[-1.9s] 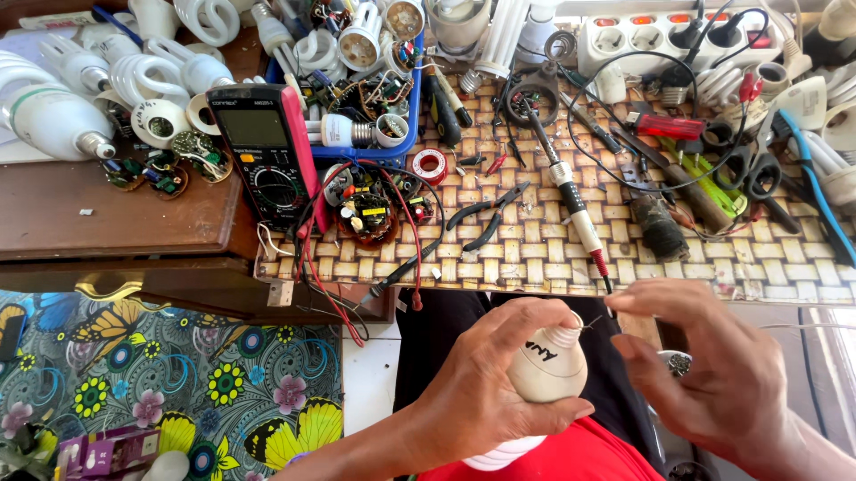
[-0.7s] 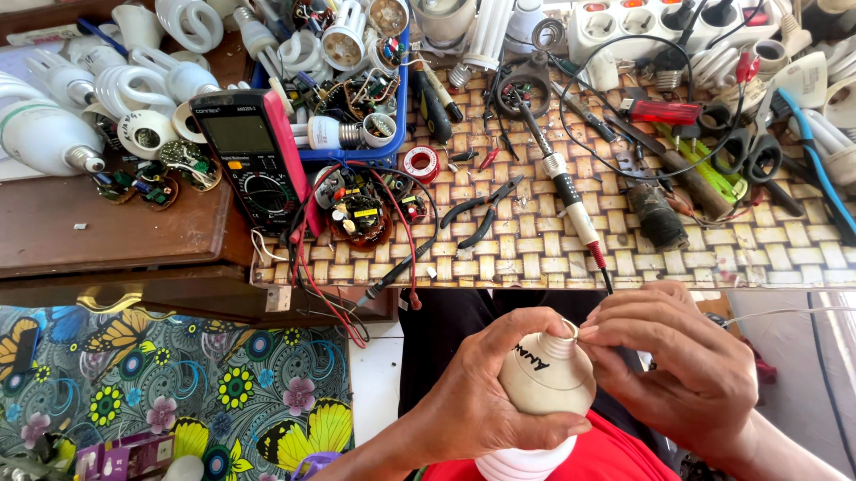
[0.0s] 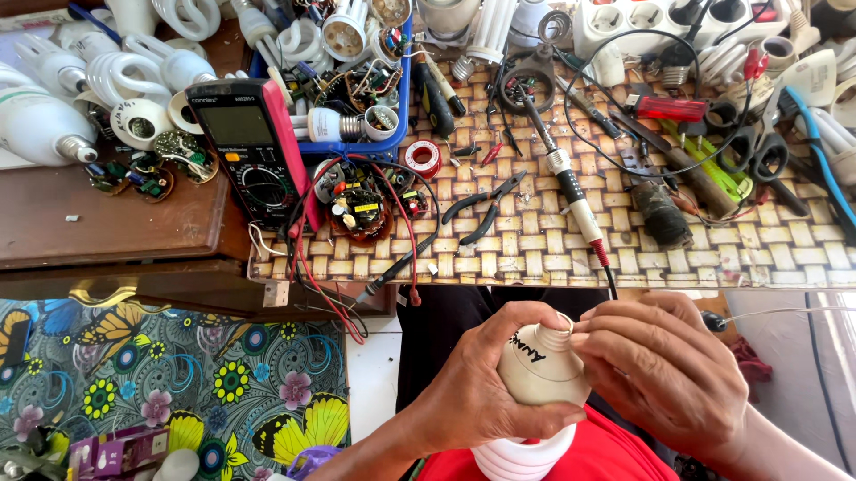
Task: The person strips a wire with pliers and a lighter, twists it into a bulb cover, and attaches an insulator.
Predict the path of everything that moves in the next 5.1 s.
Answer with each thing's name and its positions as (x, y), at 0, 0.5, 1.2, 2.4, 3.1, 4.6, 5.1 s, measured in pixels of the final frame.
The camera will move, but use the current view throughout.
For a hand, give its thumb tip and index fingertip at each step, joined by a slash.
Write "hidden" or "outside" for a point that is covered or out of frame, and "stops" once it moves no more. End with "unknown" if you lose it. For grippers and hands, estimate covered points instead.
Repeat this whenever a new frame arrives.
large spiral bulb with cream cover: (538, 390) (522, 394) (523, 392) (540, 372) (555, 292) (589, 139) (583, 141)
left hand: (579, 418)/(564, 330) (554, 393)/(539, 324) (552, 331)/(556, 330) (576, 335)/(583, 319) (584, 250)/(588, 250) (600, 87)/(609, 114) (594, 86)/(605, 113)
right hand: (579, 353)/(586, 346) (573, 384)/(549, 346) (618, 321)/(580, 313) (573, 291)/(562, 292) (630, 235)/(619, 241) (691, 74)/(687, 66) (625, 72)/(638, 70)

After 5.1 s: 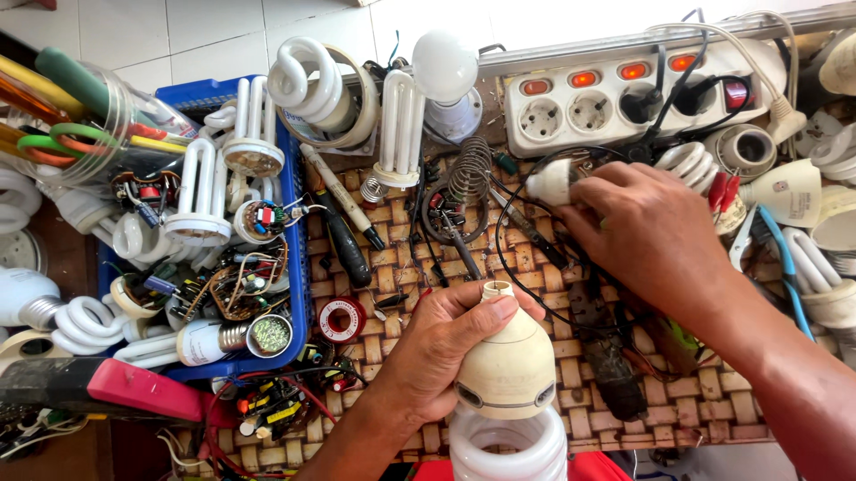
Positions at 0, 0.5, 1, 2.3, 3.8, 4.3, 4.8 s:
large spiral bulb with cream cover: (506, 387) (503, 381) (507, 379) (407, 422) (454, 416) (459, 405) (450, 396)
small white bulb base cup: (552, 182) (630, 227) (631, 231) (609, 226) stops
left hand: (515, 308)/(534, 318) (511, 308)/(532, 312) (516, 307)/(534, 316) (391, 355)/(419, 342) (461, 330)/(484, 335) (471, 315)/(491, 329) (464, 309)/(484, 325)
right hand: (563, 211)/(580, 205) (632, 252)/(653, 251) (623, 246)/(656, 252) (569, 342)/(577, 306) (537, 315)/(551, 304) (559, 261)/(570, 249) (562, 252)/(570, 245)

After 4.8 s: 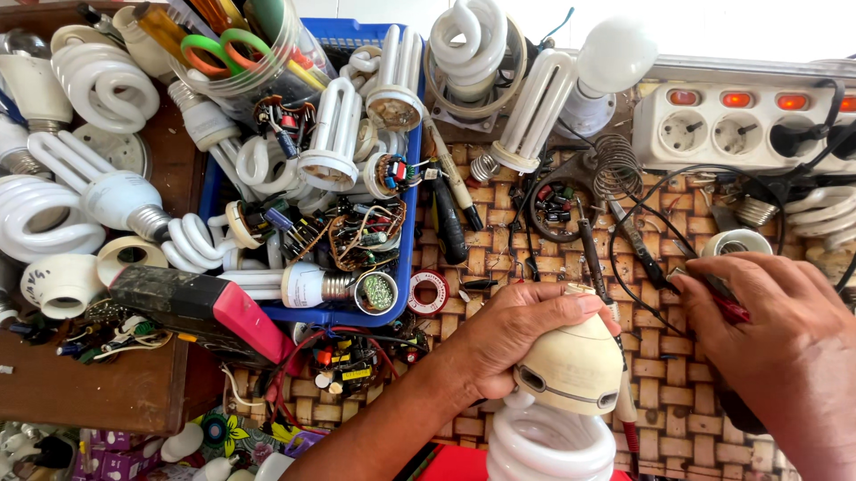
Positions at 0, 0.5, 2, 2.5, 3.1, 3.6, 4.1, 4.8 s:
large spiral bulb with cream cover: (564, 390) (578, 395) (618, 390) (619, 387) (620, 386) (621, 387) stops
small white bulb base cup: (737, 247) (739, 251) (755, 261) (720, 212) stops
left hand: (597, 306)/(610, 327) (610, 312)/(621, 332) (658, 310)/(665, 332) (657, 313)/(665, 335) (657, 315)/(664, 334) (658, 317)/(664, 338) stops
right hand: (688, 269)/(699, 264) (713, 264)/(740, 229) (788, 245)/(765, 226) (778, 208)/(793, 199) (797, 232)/(786, 214) (807, 216)/(794, 203) (797, 225)/(796, 216) (784, 233)/(799, 249)

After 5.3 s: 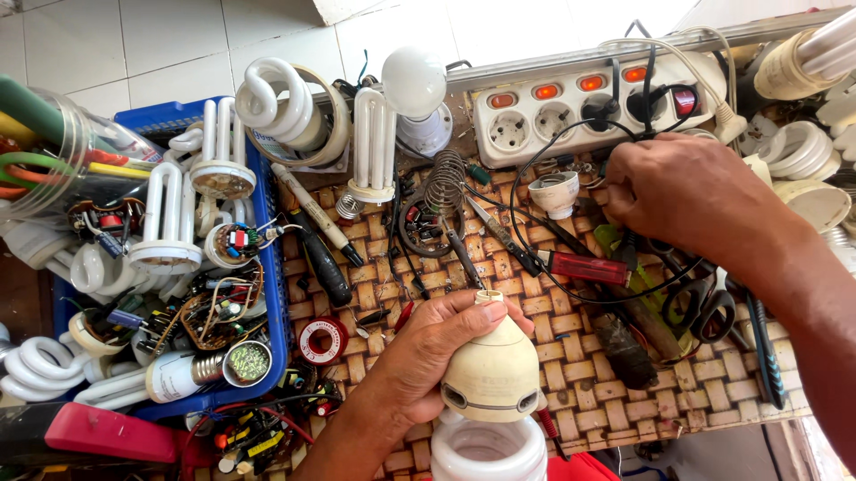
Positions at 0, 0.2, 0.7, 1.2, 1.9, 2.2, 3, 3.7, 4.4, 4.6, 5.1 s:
large spiral bulb with cream cover: (491, 391) (491, 391) (493, 394) (489, 396) (497, 430) (507, 456) outside stops
short thin white wire: hidden hidden (590, 186) (570, 205) (545, 300) (544, 337) (551, 377) (556, 394) (554, 397) (538, 404) (553, 406)
left hand: (502, 311)/(522, 329) (503, 310)/(523, 331) (507, 314)/(524, 330) (503, 317)/(523, 333) (523, 357)/(538, 355) (543, 402)/(554, 379) (557, 463)/(569, 425) (562, 475)/(574, 450) (556, 469)/(564, 440) (553, 474)/(558, 420) (550, 465)/(538, 426)
right hand: (618, 188)/(631, 195) (621, 180)/(622, 176) (604, 205)/(596, 189) (586, 215)/(578, 202) (556, 298)/(542, 295) (564, 331)/(546, 331) (568, 364)/(556, 369) (572, 380)/(559, 384) (568, 387)/(561, 388) (568, 385)/(558, 385) (575, 390)/(569, 394)

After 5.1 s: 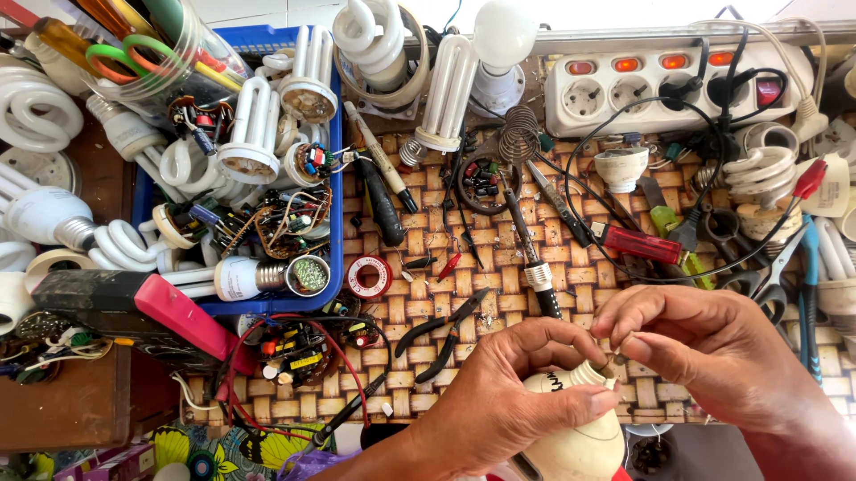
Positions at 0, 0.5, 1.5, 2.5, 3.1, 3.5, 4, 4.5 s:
large spiral bulb with cream cover: (567, 438) (567, 436) (540, 436) (510, 454) (465, 463) outside stops
black-handled pliers: (445, 329) (445, 329) (445, 329) (445, 329) (445, 329) (449, 333) (487, 331) (481, 347)
short thin white wire: (606, 358) (603, 367) (563, 331) (496, 338) (432, 352) (448, 375) (448, 367) (448, 375)
left hand: (608, 400)/(595, 367) (602, 396)/(596, 370) (573, 384)/(577, 366) (506, 383)/(509, 352) (445, 396)/(446, 361) (445, 410)/(459, 375) (446, 387)/(462, 380) (448, 389)/(470, 390)
right hand: (632, 344)/(624, 349) (621, 359)/(609, 363) (659, 290)/(648, 274) (649, 316)/(668, 292) (510, 335)/(511, 313) (496, 337)/(502, 336) (505, 337)/(498, 315) (480, 350)/(463, 328)

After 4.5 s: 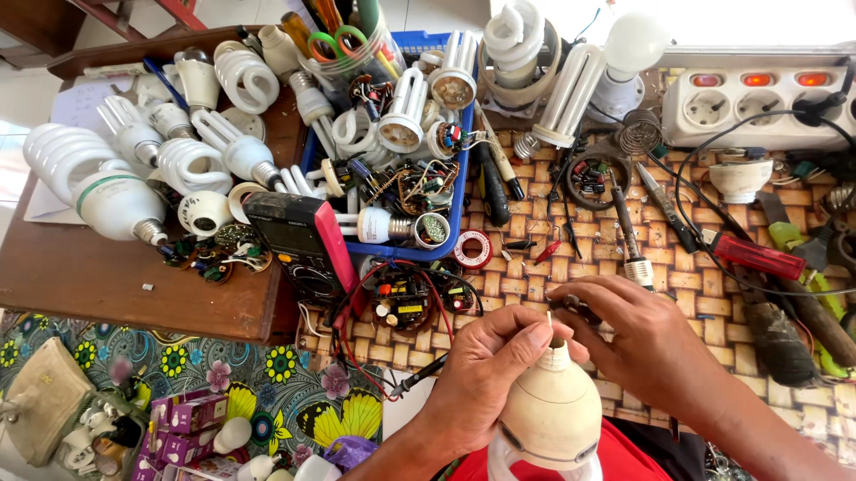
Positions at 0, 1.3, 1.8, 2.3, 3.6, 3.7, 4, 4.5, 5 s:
large spiral bulb with cream cover: (550, 421) (566, 413) (560, 409) (567, 416) (563, 419) (564, 418) (563, 417) stops
black-handled pliers: (578, 310) (593, 296) (652, 332) (640, 328) (641, 341) (641, 342) (638, 348) (638, 340) (625, 356)
short thin white wire: (550, 319) hidden (576, 322) (592, 325) hidden hidden hidden hidden hidden
left hand: (549, 329)/(568, 337) (580, 354)/(576, 334) (576, 350)/(575, 331) (588, 358)/(586, 336) (585, 343)/(582, 323) (587, 342)/(583, 332) (586, 339)/(576, 333) (588, 346)/(573, 342) (586, 342)/(564, 346)
right hand: (574, 315)/(560, 295) (586, 309)/(610, 316) (653, 351)/(687, 343) (646, 349)/(663, 331) (633, 354)/(657, 356) (632, 354)/(654, 353) (634, 357)/(652, 367) (630, 358)/(656, 356) (619, 372)/(629, 420)

